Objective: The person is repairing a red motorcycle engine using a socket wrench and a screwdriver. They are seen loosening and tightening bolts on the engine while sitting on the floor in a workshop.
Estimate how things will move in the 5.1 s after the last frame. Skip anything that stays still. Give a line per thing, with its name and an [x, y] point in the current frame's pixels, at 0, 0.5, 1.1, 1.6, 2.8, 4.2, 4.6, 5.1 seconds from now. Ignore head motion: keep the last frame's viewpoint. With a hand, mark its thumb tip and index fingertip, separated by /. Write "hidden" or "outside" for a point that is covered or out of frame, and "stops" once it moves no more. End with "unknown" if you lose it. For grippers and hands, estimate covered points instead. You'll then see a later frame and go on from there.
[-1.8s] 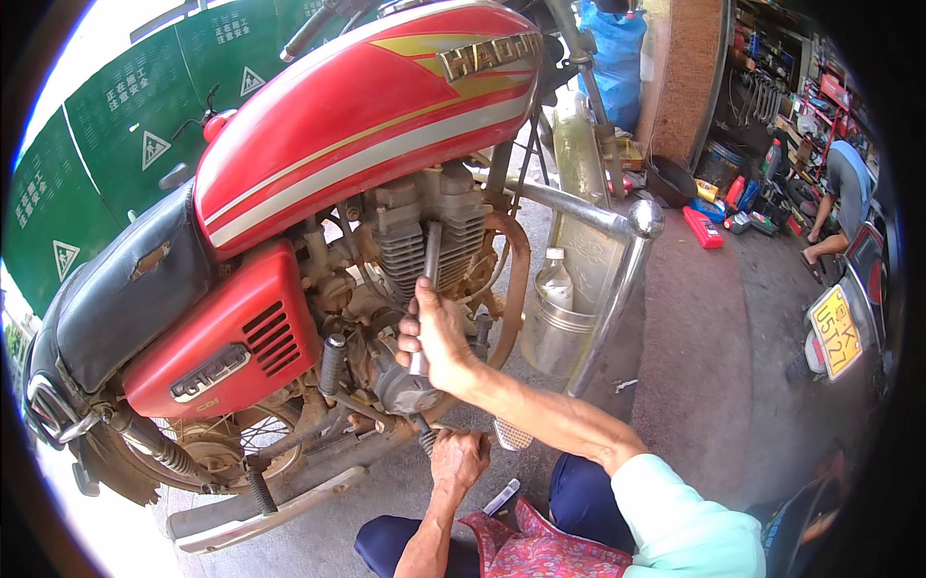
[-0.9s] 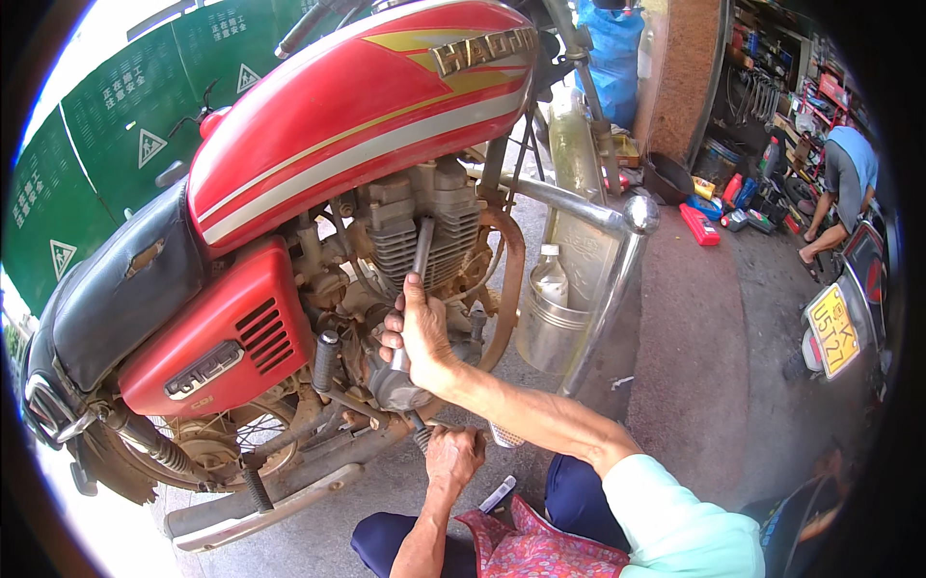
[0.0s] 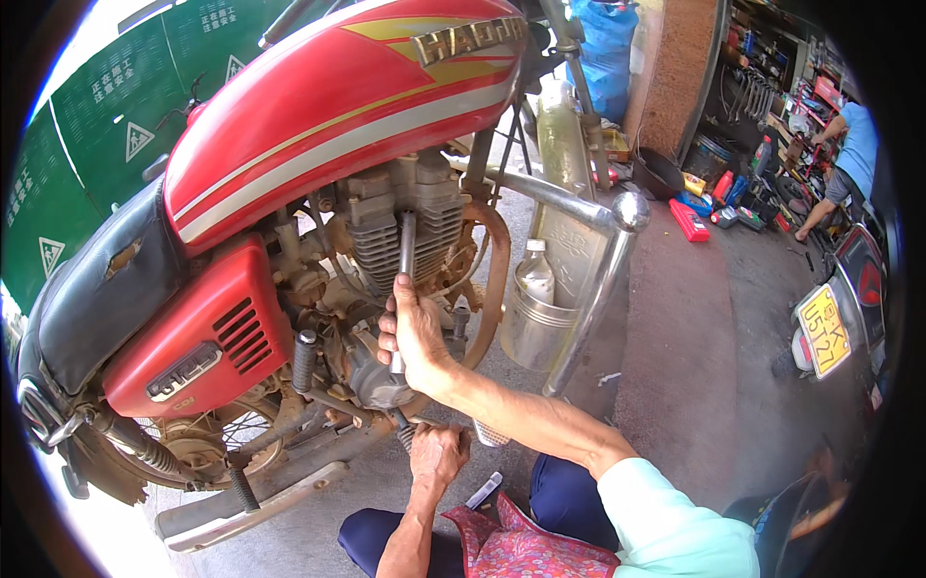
L-shaped metal socket wrench: [404, 288] [471, 243] [461, 258] [526, 230] [639, 436] stops
spark plug cap with cable: hidden hidden hidden hidden [438, 314] [420, 199] [426, 198] [413, 206]
right hand: [403, 271]/[391, 307] [465, 235]/[491, 273] [463, 254]/[476, 294] [543, 254]/[530, 297] [446, 355]/[437, 332] [418, 189]/[434, 196] [420, 200]/[439, 199] [413, 206]/[430, 204]

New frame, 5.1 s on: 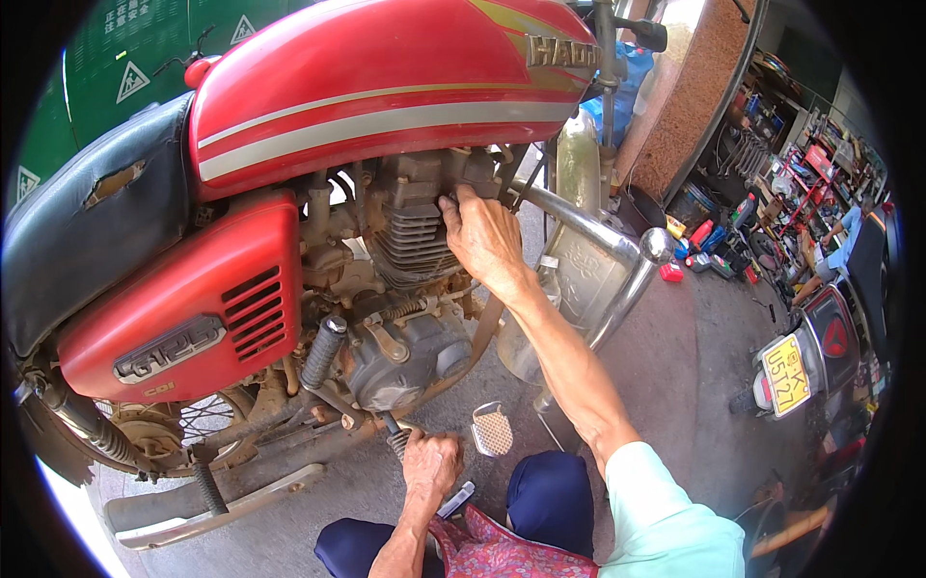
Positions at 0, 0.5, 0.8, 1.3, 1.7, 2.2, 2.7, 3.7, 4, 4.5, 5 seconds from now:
blue-handled screwdriver: [554, 438] [554, 438] [554, 438] [554, 438] [565, 451] [569, 461] [515, 412] [392, 374] [390, 375] [388, 373] [407, 359]
left hand: [458, 450]/[450, 450] [462, 456]/[454, 456] [465, 457]/[457, 454] [454, 451]/[445, 456] [448, 433]/[447, 432] [387, 387]/[387, 370] [398, 347]/[397, 348] [344, 320]/[332, 317] [343, 330]/[302, 307] [346, 324]/[323, 312] [384, 331]/[387, 333]
right hand: [449, 200]/[464, 202] [455, 203]/[475, 211] [449, 209]/[466, 215] [449, 221]/[470, 240] [568, 457]/[577, 457] [576, 479]/[580, 476] [554, 454]/[547, 413] [433, 417]/[425, 366] [432, 421]/[424, 371] [433, 415]/[422, 376] [449, 397]/[431, 367]

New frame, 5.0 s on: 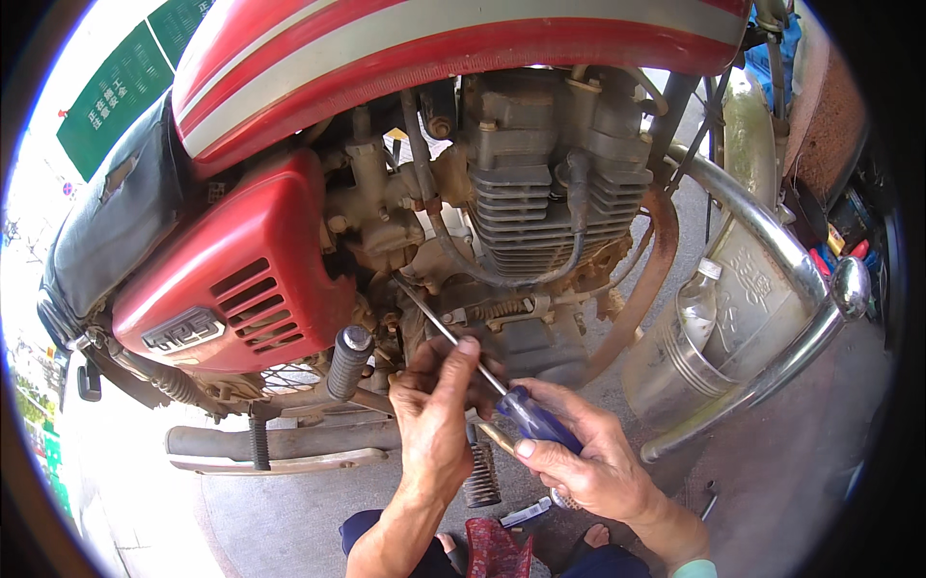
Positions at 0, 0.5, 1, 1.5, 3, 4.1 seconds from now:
blue-handled screwdriver: [489, 376] [478, 370] [483, 354] [491, 377] [503, 390] [507, 385]
left hand: [463, 337]/[470, 337] [492, 341]/[506, 341] [530, 334]/[526, 341] [470, 329]/[502, 346] [452, 330]/[477, 331] [464, 336]/[483, 332]
right hand: [518, 446]/[517, 393] [537, 393]/[532, 441] [535, 424]/[557, 398] [528, 439]/[540, 426] [515, 432]/[551, 403] [520, 429]/[557, 392]

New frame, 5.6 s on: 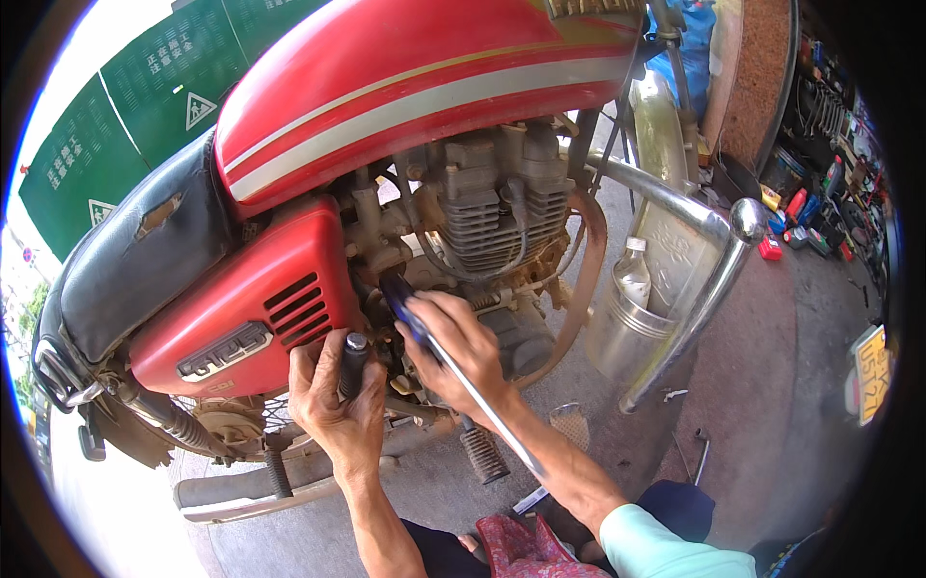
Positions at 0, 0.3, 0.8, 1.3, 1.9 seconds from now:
blue-handled screwdriver: [453, 367] [455, 363] [472, 369] [462, 351] [525, 360]
left hand: [363, 362]/[345, 332] [373, 362]/[343, 329] [373, 364]/[344, 328] [367, 360]/[343, 327] [420, 362]/[407, 340]
right hand: [405, 336]/[419, 305] [405, 334]/[423, 303] [409, 328]/[432, 298] [405, 317]/[430, 289] [553, 401]/[545, 358]

